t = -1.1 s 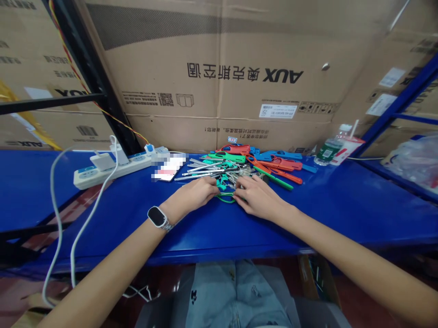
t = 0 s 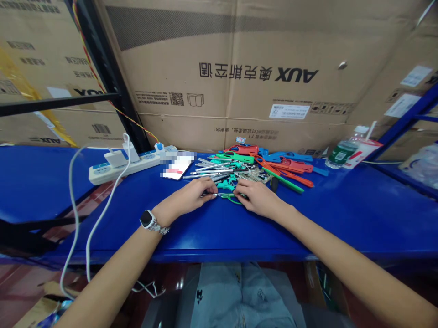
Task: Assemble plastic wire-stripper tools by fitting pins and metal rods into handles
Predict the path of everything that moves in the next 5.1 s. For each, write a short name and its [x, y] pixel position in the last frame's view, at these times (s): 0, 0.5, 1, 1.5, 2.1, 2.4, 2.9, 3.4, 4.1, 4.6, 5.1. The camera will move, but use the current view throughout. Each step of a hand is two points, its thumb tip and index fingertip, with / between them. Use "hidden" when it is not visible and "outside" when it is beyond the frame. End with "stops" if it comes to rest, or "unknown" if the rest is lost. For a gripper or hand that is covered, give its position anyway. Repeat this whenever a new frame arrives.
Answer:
silver metal rod: [209, 195] [209, 196] [210, 195] [210, 197] [210, 196] [197, 196] [197, 196] [197, 192] [215, 196] stops
right hand: [236, 194]/[235, 199] [234, 196]/[232, 195] [224, 197]/[224, 199] [225, 198]/[223, 200] [224, 197]/[223, 200] [225, 197]/[225, 200] [226, 197]/[225, 200] [225, 197]/[223, 199] [226, 197]/[225, 198] [229, 196]/[226, 198] [225, 198]/[224, 201]

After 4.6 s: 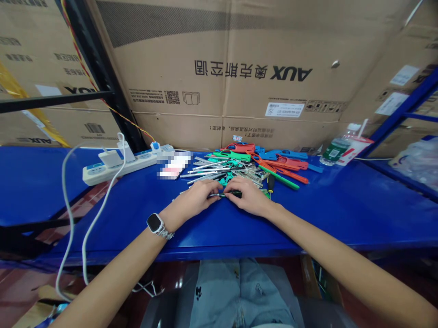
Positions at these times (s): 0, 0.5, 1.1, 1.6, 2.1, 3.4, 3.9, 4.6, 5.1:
green plastic handle shell: [235, 195] [234, 196] [240, 195] [250, 194] [248, 194] [231, 193] stops
silver metal rod: [211, 196] [211, 197] [212, 195] [194, 196] [191, 196] [207, 191] [205, 190] [201, 192] [206, 193]
left hand: [220, 196]/[222, 195] [219, 197]/[218, 198] [225, 199]/[223, 191] [247, 199]/[245, 193] [245, 199]/[251, 189] [206, 193]/[213, 192] [213, 192]/[218, 192] [219, 194]/[222, 193] [218, 194]/[219, 190]
right hand: [226, 194]/[224, 196] [223, 196]/[222, 199] [254, 187]/[242, 186] [258, 193]/[249, 194] [259, 201]/[245, 192] [225, 195]/[224, 194] [225, 195]/[224, 194] [223, 193]/[222, 195] [221, 195]/[221, 196]

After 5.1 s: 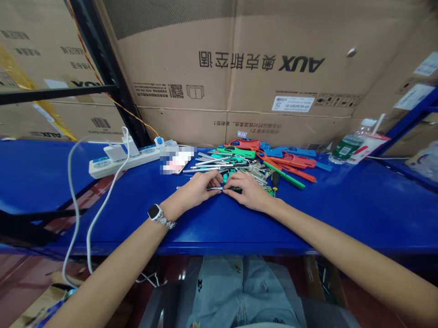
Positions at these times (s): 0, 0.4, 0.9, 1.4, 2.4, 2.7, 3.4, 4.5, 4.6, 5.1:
silver metal rod: [209, 189] [210, 188] [210, 188] [210, 188] [210, 189] [201, 187] [219, 189] [187, 188] stops
left hand: [221, 191]/[222, 186] [221, 190]/[223, 187] [221, 190]/[223, 189] [222, 191]/[224, 185] [225, 194]/[227, 190] [227, 189]/[227, 192] [223, 189]/[224, 191] [230, 189]/[223, 194] stops
right hand: [224, 191]/[224, 193] [224, 190]/[224, 193] [225, 190]/[225, 194] [226, 191]/[225, 192] [239, 187]/[233, 185] [238, 190]/[230, 187] [232, 191]/[227, 190] [250, 196]/[237, 189] [250, 197]/[239, 190] [259, 191]/[250, 186]

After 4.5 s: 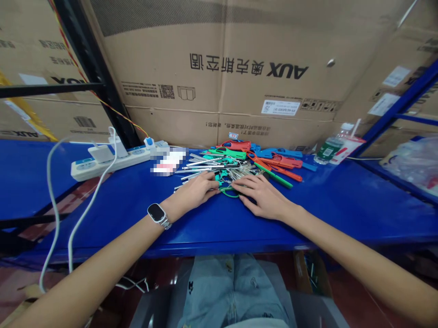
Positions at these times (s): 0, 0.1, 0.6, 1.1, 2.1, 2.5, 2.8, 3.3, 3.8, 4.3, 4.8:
green plastic handle shell: [231, 192] [231, 192] [235, 191] [236, 192] [237, 193] [242, 193] [243, 193] [240, 194] [238, 194] [236, 195] [242, 195]
left hand: [221, 190]/[215, 195] [221, 190]/[215, 195] [221, 190]/[216, 194] [222, 190]/[218, 194] [222, 191]/[220, 188] [238, 192]/[238, 197] [238, 192]/[237, 195] [234, 192]/[234, 194] [234, 193]/[235, 188] [233, 188]/[236, 191] [239, 196]/[238, 195]
right hand: [241, 197]/[229, 189] [241, 197]/[230, 190] [250, 191]/[241, 186] [251, 189]/[247, 190] [250, 197]/[242, 197] [256, 195]/[242, 191] [254, 191]/[245, 186] [250, 190]/[244, 189] [243, 193]/[241, 194] [244, 195]/[241, 196] [245, 195]/[245, 196]

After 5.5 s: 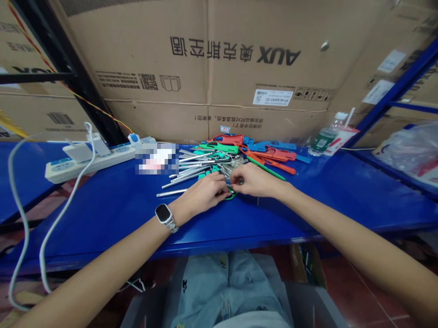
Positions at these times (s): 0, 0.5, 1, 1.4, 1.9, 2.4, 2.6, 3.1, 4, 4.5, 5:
green plastic handle shell: [231, 194] [233, 194] [233, 194] [233, 192] [232, 193] [235, 191] [234, 192] [234, 191] [234, 192] [240, 188] [238, 190]
right hand: [235, 187]/[234, 189] [236, 186]/[230, 189] [235, 186]/[232, 191] [237, 190]/[229, 188] [244, 195]/[235, 195] [246, 190]/[235, 184] [245, 189]/[236, 186] [243, 190]/[232, 188] [248, 197]/[232, 192] [246, 198]/[232, 191] [242, 189]/[239, 188]

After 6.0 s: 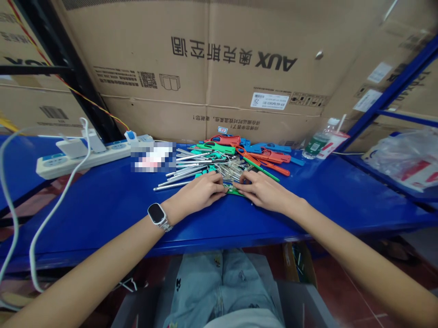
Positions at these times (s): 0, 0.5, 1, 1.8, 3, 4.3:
green plastic handle shell: [233, 191] [224, 191] [224, 191] [221, 191] [218, 191] [217, 190]
silver metal rod: [172, 186] [156, 190] [162, 188] [163, 189] [155, 190] [153, 190]
left hand: [226, 193]/[225, 197] [217, 192]/[218, 184] [217, 186]/[214, 192] [217, 185]/[218, 186] [214, 187]/[212, 192] [207, 185]/[206, 192]
right hand: [238, 193]/[231, 189] [238, 194]/[232, 185] [238, 194]/[231, 185] [224, 188]/[221, 186] [223, 186]/[219, 188] [231, 193]/[223, 191]

